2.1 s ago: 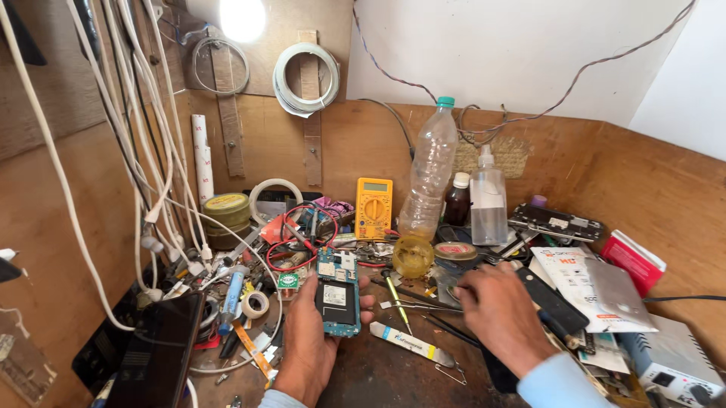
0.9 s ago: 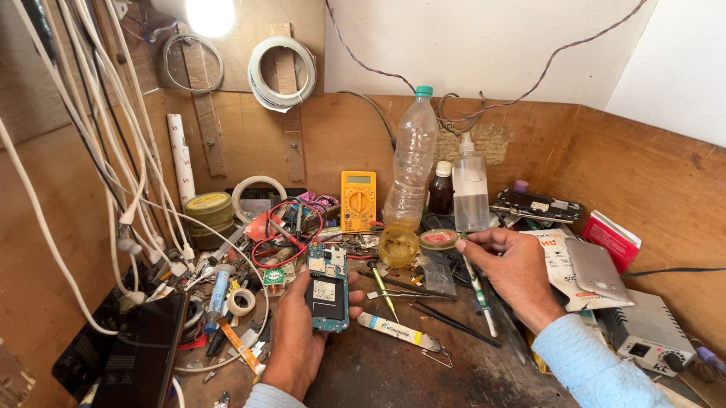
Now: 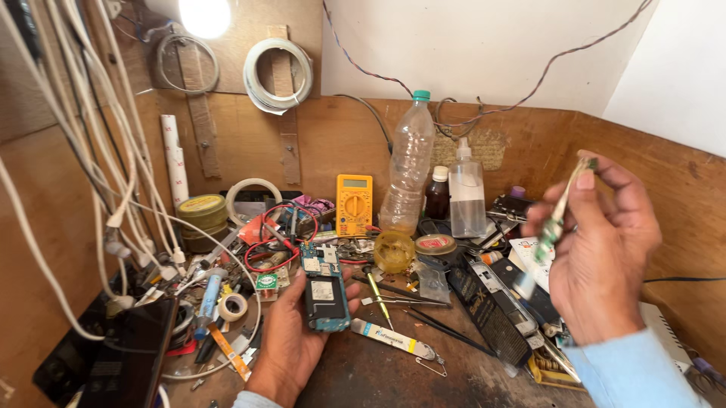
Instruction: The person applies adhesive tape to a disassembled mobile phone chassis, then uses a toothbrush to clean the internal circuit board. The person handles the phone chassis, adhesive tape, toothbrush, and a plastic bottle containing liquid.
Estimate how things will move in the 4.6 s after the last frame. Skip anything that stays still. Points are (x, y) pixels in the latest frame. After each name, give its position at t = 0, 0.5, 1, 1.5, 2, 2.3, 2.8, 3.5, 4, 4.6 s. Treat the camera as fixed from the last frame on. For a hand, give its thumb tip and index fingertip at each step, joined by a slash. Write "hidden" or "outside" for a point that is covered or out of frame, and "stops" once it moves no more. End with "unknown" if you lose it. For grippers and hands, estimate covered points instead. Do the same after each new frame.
disassembled phone chassis with teal circuit board: (324, 288) (329, 278) (319, 266) (322, 270) (326, 273) (324, 273) (329, 271) stops
worn green and white toothbrush: (551, 230) (412, 270) (377, 280) (360, 285) (371, 289) (366, 289) (378, 284) (367, 299) (370, 293) (379, 288)
left hand: (296, 271)/(333, 266) (292, 260)/(317, 258) (280, 259)/(311, 248) (293, 266)/(311, 254) (294, 264)/(315, 255) (291, 265)/(314, 256) (294, 266)/(314, 255) (295, 260)/(322, 254) stops
right hand: (577, 184)/(580, 169) (401, 267)/(396, 262) (369, 285)/(372, 253) (359, 291)/(355, 258) (366, 288)/(364, 251) (363, 292)/(360, 256) (369, 292)/(365, 257) stops

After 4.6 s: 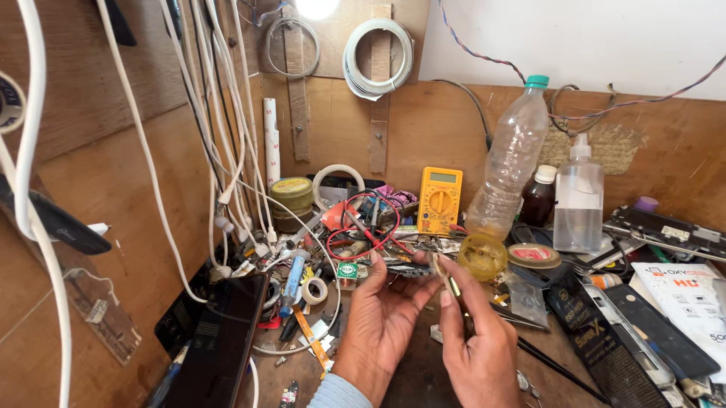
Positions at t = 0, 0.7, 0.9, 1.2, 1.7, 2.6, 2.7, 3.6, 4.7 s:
disassembled phone chassis with teal circuit board: (406, 269) (398, 264) (408, 264) (410, 270) (424, 280) (422, 279) (428, 279) (415, 271) (413, 280)
worn green and white toothbrush: (457, 295) (452, 300) (459, 291) (453, 315) (469, 317) (466, 317) (476, 312) (449, 311) (511, 343)
left hand: (373, 251)/(397, 246) (369, 249)/(395, 242) (371, 250)/(397, 242) (385, 252)/(409, 247) (394, 258)/(424, 254) (395, 257)/(424, 253) (395, 259)/(423, 254) (388, 257)/(417, 254) (425, 313)/(396, 286)
right hand: (442, 300)/(444, 264) (440, 295)/(439, 260) (451, 299)/(452, 260) (453, 308)/(454, 269) (466, 310)/(475, 269) (460, 321)/(465, 278) (468, 316)/(476, 275) (451, 304)/(455, 262) (495, 327)/(520, 306)

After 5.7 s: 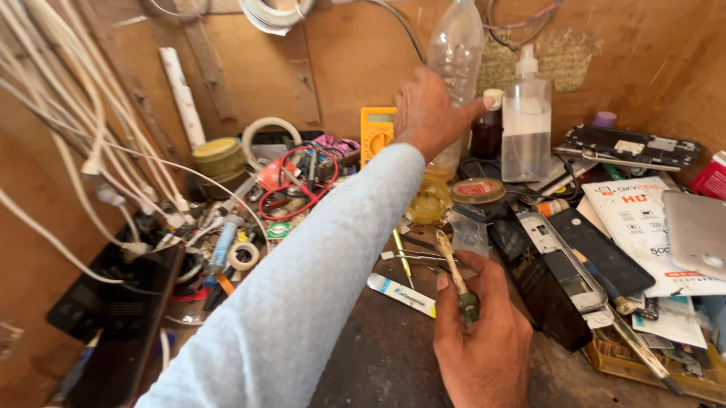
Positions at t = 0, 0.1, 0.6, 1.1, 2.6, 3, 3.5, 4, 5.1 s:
worn green and white toothbrush: (465, 297) (463, 297) (464, 296) (479, 288) (495, 261) (506, 280) (506, 335) (538, 309) (518, 300)
clear plastic bottle with yellowish liquid: (454, 74) (456, 74) (460, 59) (397, 116) (301, 340) (296, 332) (304, 342) (310, 341) (320, 315)
teal bottle cap: hidden hidden hidden outside (452, 287) (448, 276) (477, 348) (475, 363) (475, 363)
left hand: (488, 106)/(428, 80) (486, 103)/(429, 75) (474, 96)/(427, 57) (384, 197)/(353, 83) (365, 327)/(364, 238) (359, 325)/(353, 237) (363, 333)/(361, 241) (361, 336)/(352, 255) (364, 312)/(397, 232)
right hand: (445, 279)/(464, 255) (443, 278)/(463, 254) (446, 277)/(464, 256) (458, 266)/(476, 252) (463, 261)/(466, 269) (454, 278)/(465, 257) (477, 355)/(490, 321) (546, 333)/(534, 291) (539, 318)/(527, 289)

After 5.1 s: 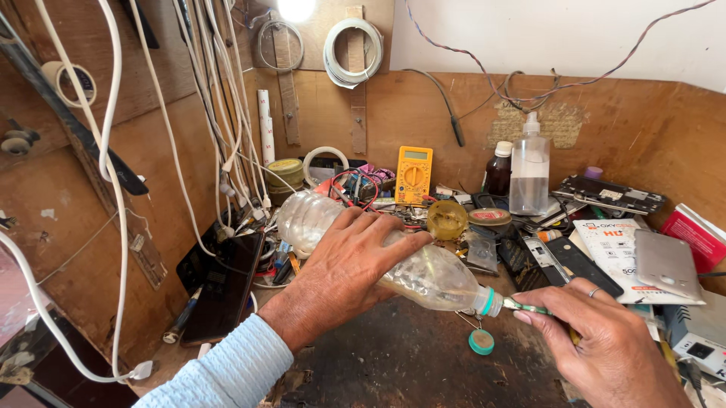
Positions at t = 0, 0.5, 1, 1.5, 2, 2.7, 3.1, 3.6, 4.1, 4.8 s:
worn green and white toothbrush: (517, 306) (514, 303) (537, 268) (528, 199) (527, 194) (572, 236) (520, 320) (588, 255) (530, 239) (506, 234)
clear plastic bottle with yellowish liquid: (391, 256) (382, 259) (378, 252) (376, 233) (370, 243) (381, 240) (377, 241) (394, 261) (397, 274) (394, 267)
teal bottle cap: (481, 341) (481, 341) (481, 341) (481, 341) (481, 341) (481, 341) (481, 341) (537, 259) (501, 253) (487, 244)
left hand: (393, 298)/(427, 233) (393, 301)/(413, 233) (394, 297)/(391, 213) (389, 283)/(375, 203) (390, 288)/(381, 218) (397, 284)/(381, 211) (395, 287)/(377, 217) (409, 310)/(390, 233) (416, 318)/(409, 235) (414, 309)/(403, 233)
right hand: (534, 322)/(525, 298) (531, 319)/(527, 300) (559, 283)/(549, 266) (553, 206)/(542, 196) (549, 204)/(540, 192) (604, 250)/(601, 240) (493, 342)/(507, 319) (541, 274)/(544, 259) (493, 255)/(491, 233) (485, 239)/(485, 238)

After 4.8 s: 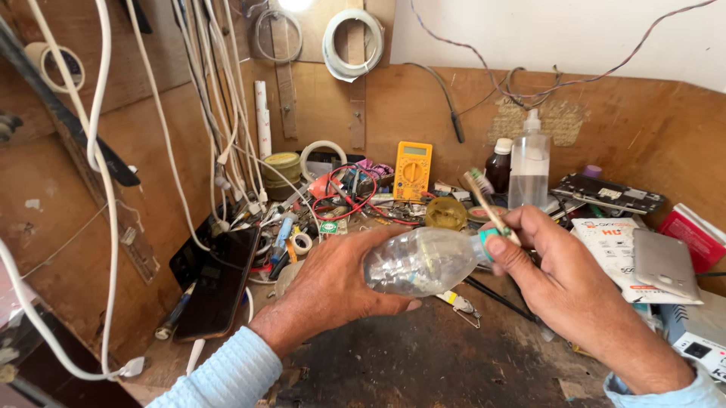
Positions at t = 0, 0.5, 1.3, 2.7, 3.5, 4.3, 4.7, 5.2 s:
disassembled phone chassis with teal circuit board: (366, 281) (366, 281) (366, 281) hidden (380, 259) (390, 213) (389, 218) (409, 223)
worn green and white toothbrush: (507, 232) (503, 227) (507, 264) (493, 296) (509, 280) (507, 282) (449, 249) (454, 237)
clear plastic bottle with yellowish liquid: (394, 266) (391, 262) (389, 205) (469, 133) stops
teal bottle cap: (491, 244) (488, 245) (454, 161) (487, 63) (495, 63) stops
left hand: (412, 309)/(402, 230) (409, 303)/(401, 229) (402, 259)/(372, 190) (478, 161)/(441, 131) (386, 284)/(360, 250) (372, 202)/(388, 207) (366, 209)/(392, 210) (382, 215)/(404, 227)
right hand: (486, 238)/(485, 237) (490, 235)/(492, 252) (513, 259)/(490, 273) (490, 295)/(486, 300) (498, 273)/(499, 283) (489, 277)/(499, 284) (430, 243)/(435, 270) (436, 237)/(441, 257)

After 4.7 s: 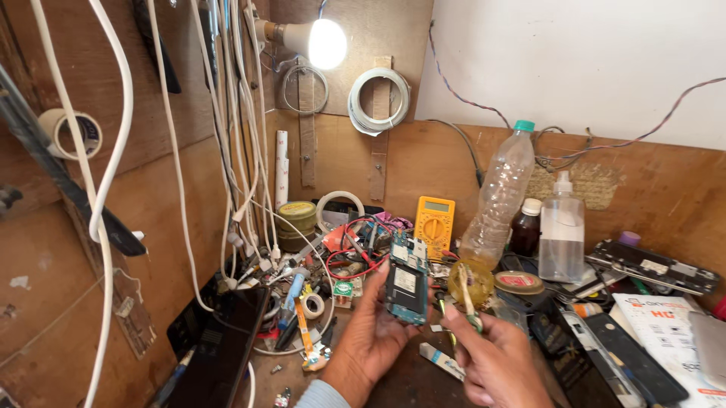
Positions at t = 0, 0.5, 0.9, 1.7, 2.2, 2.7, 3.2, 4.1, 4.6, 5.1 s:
disassembled phone chassis with teal circuit board: (407, 279) (428, 285) (420, 291) (395, 280) (404, 282) (408, 291) (409, 294) (408, 297) (404, 291) (408, 297)
worn green and white toothbrush: (472, 317) (478, 304) (473, 300) (445, 303) (455, 314) (452, 312) (451, 313) (451, 321) (444, 321) (450, 324)
left hand: (383, 267)/(410, 268) (400, 275)/(422, 289) (436, 326)/(431, 324) (403, 276)/(404, 281) (410, 276)/(413, 279) (410, 281)/(407, 287) (411, 284)/(407, 289) (412, 287)/(410, 291) (410, 281)/(407, 285) (413, 287)/(412, 292)
right hand: (451, 309)/(456, 340) (458, 302)/(463, 325) (458, 299)/(463, 321) (445, 311)/(443, 285) (445, 317)/(446, 296) (441, 314)/(446, 298) (440, 318)/(446, 300) (436, 323)/(442, 307) (434, 319)/(441, 304) (444, 327)/(448, 310)

